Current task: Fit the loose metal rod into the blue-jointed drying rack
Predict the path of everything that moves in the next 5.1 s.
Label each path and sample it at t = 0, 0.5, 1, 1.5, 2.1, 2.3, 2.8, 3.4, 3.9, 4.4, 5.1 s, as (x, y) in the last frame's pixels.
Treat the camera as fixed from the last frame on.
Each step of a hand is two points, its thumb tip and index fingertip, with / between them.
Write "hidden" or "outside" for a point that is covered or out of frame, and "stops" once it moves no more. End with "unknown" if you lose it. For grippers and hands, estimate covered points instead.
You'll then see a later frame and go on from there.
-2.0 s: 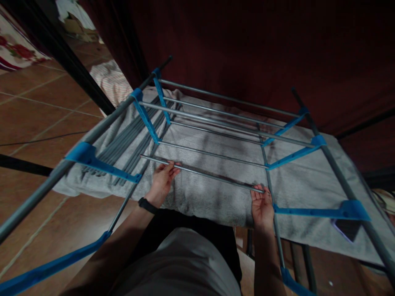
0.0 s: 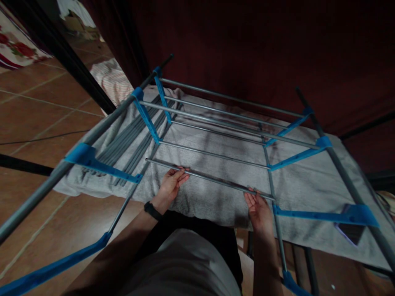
thin grey metal rod: (210, 178) (207, 174) (208, 169) (210, 165) (212, 161) (212, 161) (210, 159) (211, 156) (212, 157) (215, 158) (217, 164)
left hand: (185, 170)/(182, 169) (184, 167)/(178, 169) (180, 164)/(179, 164) (175, 162)/(178, 161) (178, 160)/(180, 159) (178, 160)/(181, 159) (178, 157)/(180, 156) (183, 151)/(179, 157) (182, 151)/(181, 157) (170, 154)/(167, 156) (166, 159)/(163, 151)
right hand: (256, 194)/(257, 193) (257, 187)/(258, 190) (260, 178)/(261, 179) (261, 169)/(263, 174) (262, 160)/(263, 165) (262, 160)/(265, 165) (263, 160)/(264, 162) (263, 160)/(265, 162) (263, 160)/(264, 161) (261, 162)/(264, 163) (264, 171)/(266, 172)

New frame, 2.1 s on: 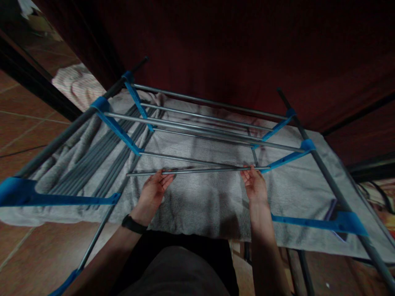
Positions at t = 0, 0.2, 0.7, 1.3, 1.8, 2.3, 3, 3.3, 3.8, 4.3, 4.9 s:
thin grey metal rod: (199, 171) (199, 171) (197, 169) (197, 166) (199, 166) (202, 167) (205, 173) (208, 177) stops
left hand: (162, 173)/(164, 172) (162, 173)/(164, 171) (161, 170)/(164, 169) (165, 163)/(161, 171) (165, 163)/(165, 169) (152, 166)/(149, 170) (148, 173)/(145, 164) (151, 176)/(155, 168) (149, 179)/(157, 171) stops
right hand: (251, 166)/(253, 170) (251, 165)/(254, 170) (251, 165)/(253, 167) (252, 165)/(254, 167) (252, 165)/(253, 166) (250, 167)/(253, 168) (254, 176)/(256, 177) (258, 183)/(259, 185) (256, 184)/(257, 185) (258, 183)/(258, 186) (254, 183)/(257, 185)

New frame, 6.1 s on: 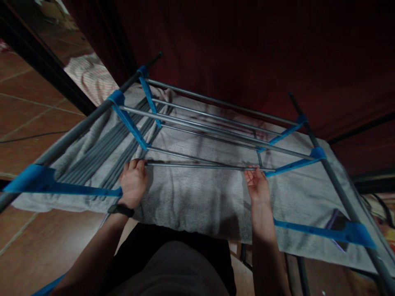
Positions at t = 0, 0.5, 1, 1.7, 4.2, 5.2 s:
thin grey metal rod: (202, 167) (204, 167) (205, 164) (207, 162) (208, 152) (206, 154)
left hand: (144, 169)/(148, 162) (147, 169)/(152, 162) (143, 159)/(140, 155) (138, 148)/(133, 148) (152, 132)/(142, 132) (127, 133)/(126, 138)
right hand: (256, 166)/(257, 170) (257, 168)/(258, 170) (257, 168)/(259, 170) (276, 180)/(284, 181) (268, 177)/(284, 172) (182, 151)/(170, 144)

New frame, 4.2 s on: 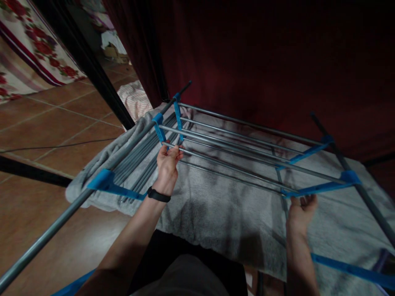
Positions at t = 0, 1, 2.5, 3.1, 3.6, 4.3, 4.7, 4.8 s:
left hand: (181, 146)/(172, 145) (160, 146)/(159, 149) unknown
right hand: (291, 198)/(311, 194) (203, 163)/(192, 156) (170, 148)/(168, 145) (168, 147)/(166, 148) (168, 147)/(167, 148) (168, 144)/(166, 141) stops

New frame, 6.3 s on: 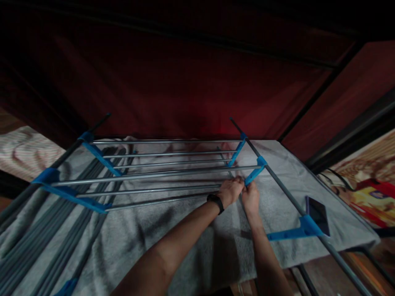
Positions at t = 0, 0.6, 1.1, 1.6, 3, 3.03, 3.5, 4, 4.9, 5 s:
thin grey metal rod: (170, 188) (169, 189) (169, 188) (170, 188) (174, 185) (174, 185) (174, 184) (174, 184) (178, 192) (180, 187)
left hand: (240, 187)/(244, 185) (242, 186)/(243, 188) (242, 185)/(243, 189) (246, 186)/(242, 189) (251, 179)/(250, 176) (251, 179)/(250, 177) (249, 178)/(249, 179) (250, 179)/(253, 175) (236, 183)/(238, 182) (218, 187)/(223, 184)

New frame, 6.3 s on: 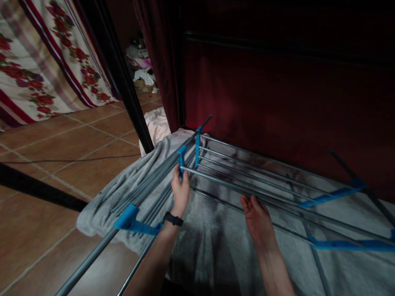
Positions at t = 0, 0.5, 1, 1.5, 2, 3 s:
thin grey metal rod: (256, 198) (253, 198) (252, 198) (256, 201) (262, 210) (254, 200)
left hand: (186, 171)/(183, 165) (185, 171)/(185, 167) (185, 172)/(185, 166) (186, 172)/(184, 165) (187, 164)/(184, 154) (184, 159)/(187, 156)
right hand: (251, 197)/(252, 200) (250, 198)/(252, 203) (249, 197)/(250, 201) (250, 198)/(242, 199) (236, 191)/(233, 180) (232, 181)/(234, 183)

